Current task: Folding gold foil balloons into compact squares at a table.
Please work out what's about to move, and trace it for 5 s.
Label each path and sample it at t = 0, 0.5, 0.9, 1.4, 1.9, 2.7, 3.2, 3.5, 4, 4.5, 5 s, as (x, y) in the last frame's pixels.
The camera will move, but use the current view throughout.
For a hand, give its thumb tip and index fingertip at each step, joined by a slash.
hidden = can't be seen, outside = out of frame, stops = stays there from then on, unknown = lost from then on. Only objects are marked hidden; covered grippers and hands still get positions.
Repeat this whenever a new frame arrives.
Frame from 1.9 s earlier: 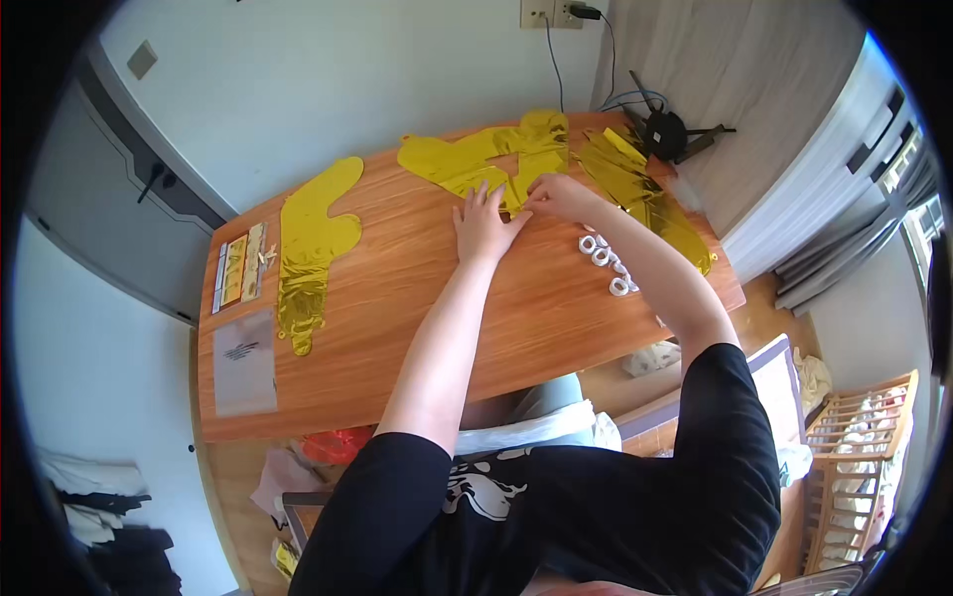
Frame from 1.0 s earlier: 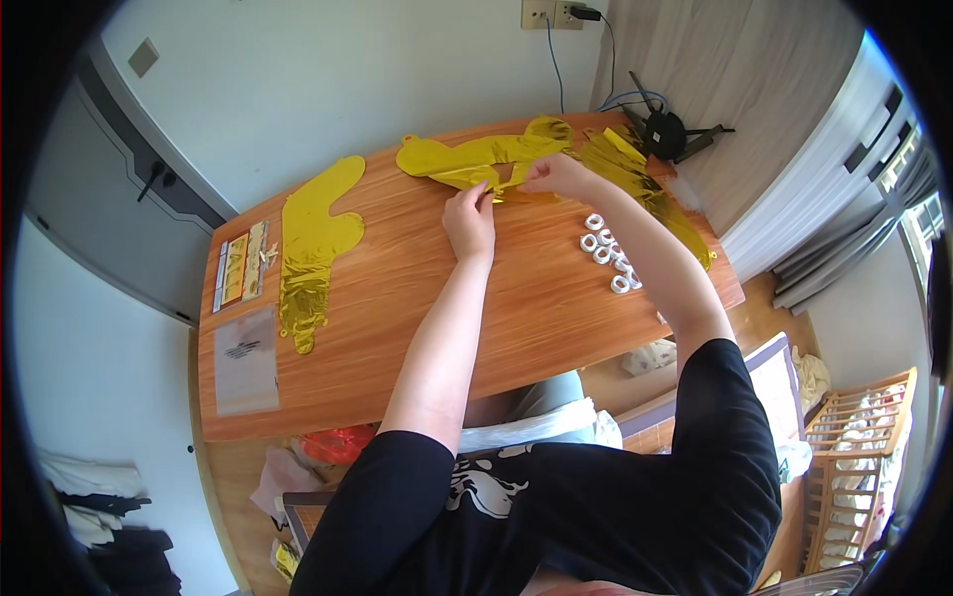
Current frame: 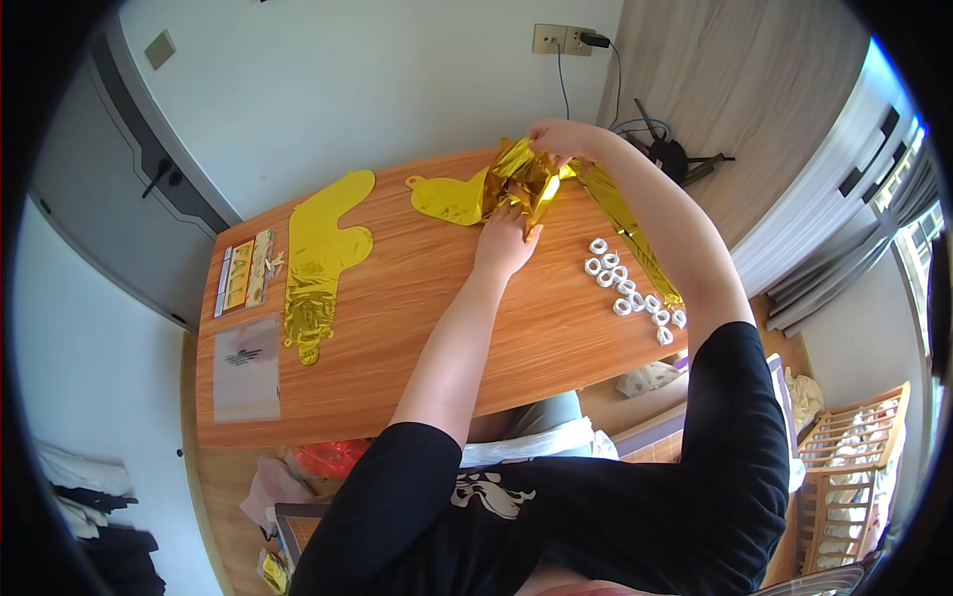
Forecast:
gold foil letter A balloon: (518, 176) (594, 116) (617, 39) (738, 64) (683, 431) (459, 400) (419, 338) (380, 357) stops
gold foil letter A balloon: hidden (585, 219) (536, 183) (510, 186) (533, 185) stops
left hand: (542, 227)/(530, 201) (550, 207)/(530, 190) (543, 226)/(516, 202) (533, 229)/(496, 198) (544, 214)/(526, 181) (411, 334)/(409, 326) (336, 317)/(314, 301) (338, 333)/(302, 318) (341, 331)/(309, 318) (329, 335)/(318, 326) (321, 329)/(316, 317)
right hand: (529, 150)/(531, 149) (612, 32)/(618, 30) outside (777, 10)/(769, 4) (736, 509)/(708, 510) (476, 231)/(471, 205) (474, 299)/(482, 268) (373, 309)/(376, 292) (333, 325)/(335, 314) (335, 235)/(342, 248) (347, 239)/(354, 232)

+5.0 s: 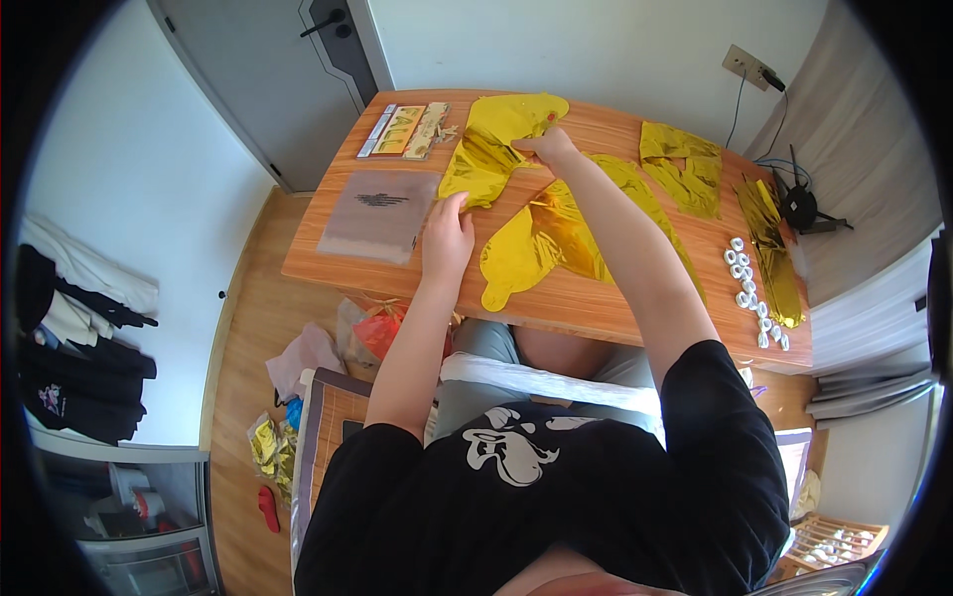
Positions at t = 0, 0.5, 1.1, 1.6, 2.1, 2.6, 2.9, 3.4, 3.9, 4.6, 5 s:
gold foil letter F balloon: (494, 146) (497, 147) (528, 120) (697, 21) (612, 182) (621, 243) (625, 221) stops
gold foil letter L balloon: (770, 250) (770, 250) (770, 250) (770, 250) (770, 250) (770, 250) (770, 250) (770, 250) (770, 250) (766, 251) (782, 269)
left hand: (464, 210)/(465, 196) (491, 208)/(482, 190) (481, 219)/(461, 193) (488, 214)/(469, 189) (504, 245)/(501, 219) (502, 254)/(508, 231) (499, 253)/(508, 231) (498, 254)/(506, 231) (491, 239)/(497, 223) (738, 312)/(736, 310) (776, 283)/(787, 274)
right hand: (510, 142)/(516, 139) (501, 153)/(514, 152) (561, 98)/(552, 103) (678, 33)/(675, 36) (650, 299)/(628, 279) (621, 323)/(617, 289) (609, 310)/(610, 276) (613, 305)/(613, 270) (637, 294)/(642, 263) (777, 307)/(781, 306) (785, 295)/(786, 296)

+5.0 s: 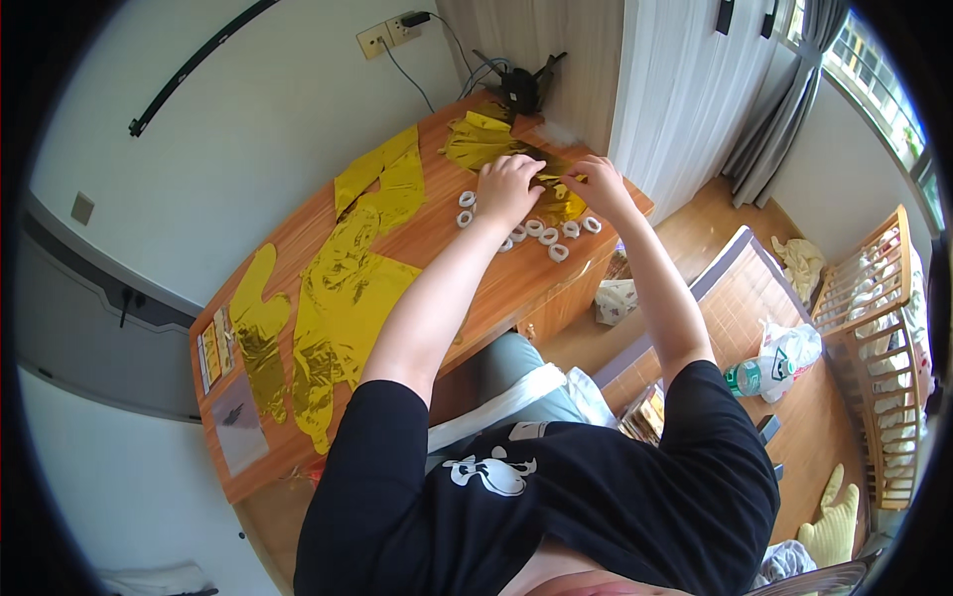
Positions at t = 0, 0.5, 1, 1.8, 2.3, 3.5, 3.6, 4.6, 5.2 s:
gold foil letter L balloon: (533, 167) (531, 161) (472, 162) (429, 145) (447, 131) (348, 143) (339, 150) (183, 397) (258, 372)
left hand: (539, 185)/(542, 165) (530, 165)/(525, 150) (413, 130)/(464, 118) (373, 99)/(424, 87) (411, 91)/(451, 84) (345, 101)/(351, 66) (337, 111)/(345, 73) (309, 281)/(297, 257) (334, 342)/(323, 309)
right hand: (565, 180)/(569, 178) (558, 154)/(562, 146) (508, 177)/(501, 164) (515, 201)/(510, 194) (535, 169)/(537, 160) (536, 153)/(538, 139) (543, 151)/(549, 138) (472, 184)/(481, 183) (391, 201)/(374, 204)

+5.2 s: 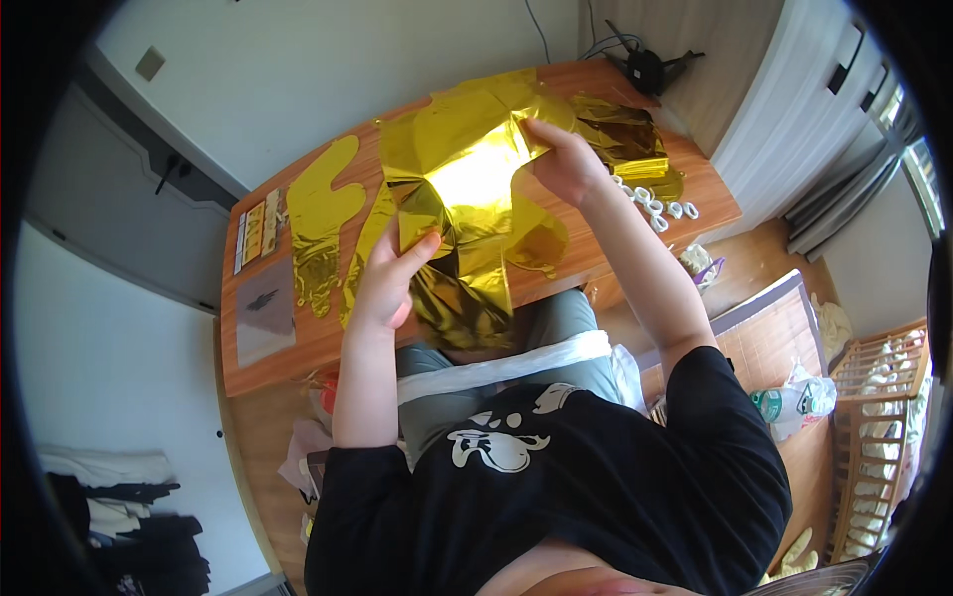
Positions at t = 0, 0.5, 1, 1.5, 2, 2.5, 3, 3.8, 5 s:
gold foil letter L balloon: (465, 186) (434, 242) (463, 213) (463, 213) (463, 213) (463, 213) (463, 213) (463, 213) hidden
gold foil letter L balloon: hidden (649, 175) (634, 173) (619, 171) (647, 165) (640, 105) (544, 21) (461, 148) (461, 211)
gold foil letter L balloon: (618, 137) (618, 137) (608, 126) (607, 125) (659, 85) (701, 74) (657, 127) (647, 133) (647, 133)
left hand: (436, 234)/(425, 200) (406, 223)/(384, 189) (426, 209)/(402, 186) (575, 163)/(564, 153) (613, 161)/(606, 159) (594, 81)/(584, 79) (436, 39)/(443, 39) (383, 94)/(409, 99) (399, 182)/(402, 175)
right hand: (531, 119)/(507, 118) (473, 144)/(483, 135) (600, 137)/(615, 114) (646, 107)/(646, 115) (673, 86)/(668, 89) (724, 89)/(711, 82) (662, 102)/(667, 93) (516, 146)/(508, 139) (550, 240)/(536, 236)

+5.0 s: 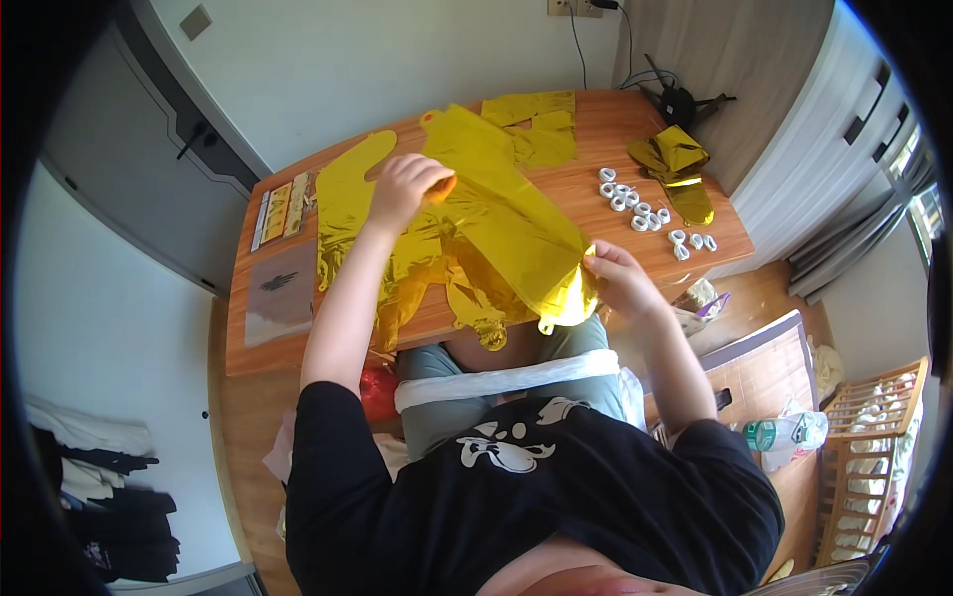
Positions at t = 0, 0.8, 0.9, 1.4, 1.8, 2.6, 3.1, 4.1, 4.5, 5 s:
gold foil letter L balloon: (503, 216) (494, 239) (498, 239) (499, 242) (500, 253) stops
left hand: (441, 180)/(444, 174) (439, 201)/(422, 182) (449, 208)/(430, 184) (456, 217)/(433, 184) (458, 227)/(435, 191) (460, 241)/(433, 192) stops
right hand: (584, 254)/(570, 249) (534, 265)/(538, 240) (524, 268)/(525, 241) (509, 260)/(509, 233) (547, 234)/(543, 216) (545, 237)/(541, 220) (538, 229)/(535, 213) stops

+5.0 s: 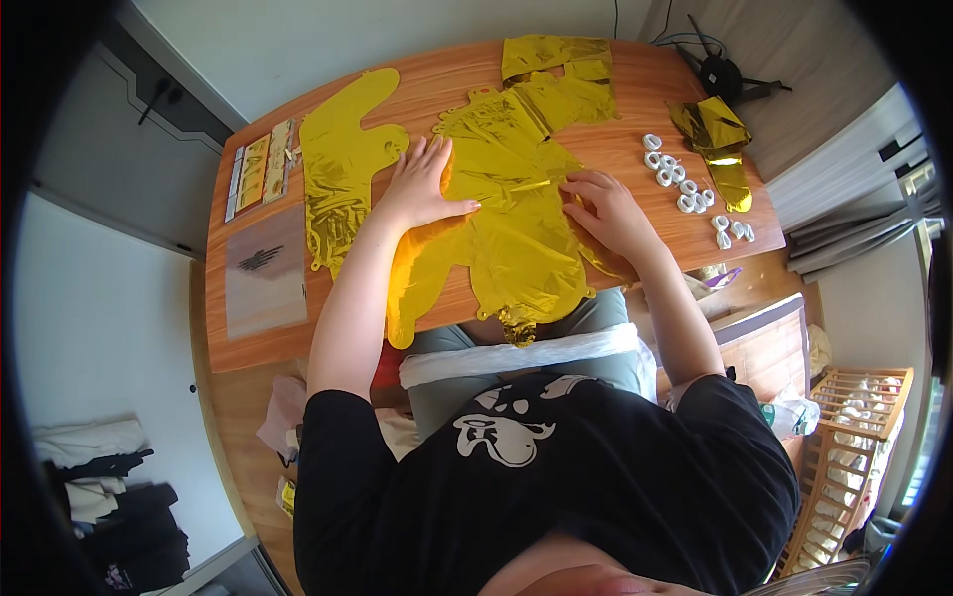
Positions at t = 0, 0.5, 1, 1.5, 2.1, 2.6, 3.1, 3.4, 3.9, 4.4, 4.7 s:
right hand: (573, 207)/(569, 186) (514, 114)/(499, 101) (490, 100)/(466, 93) (493, 100)/(470, 99) (530, 97)/(510, 89) (579, 213)/(568, 194) stops

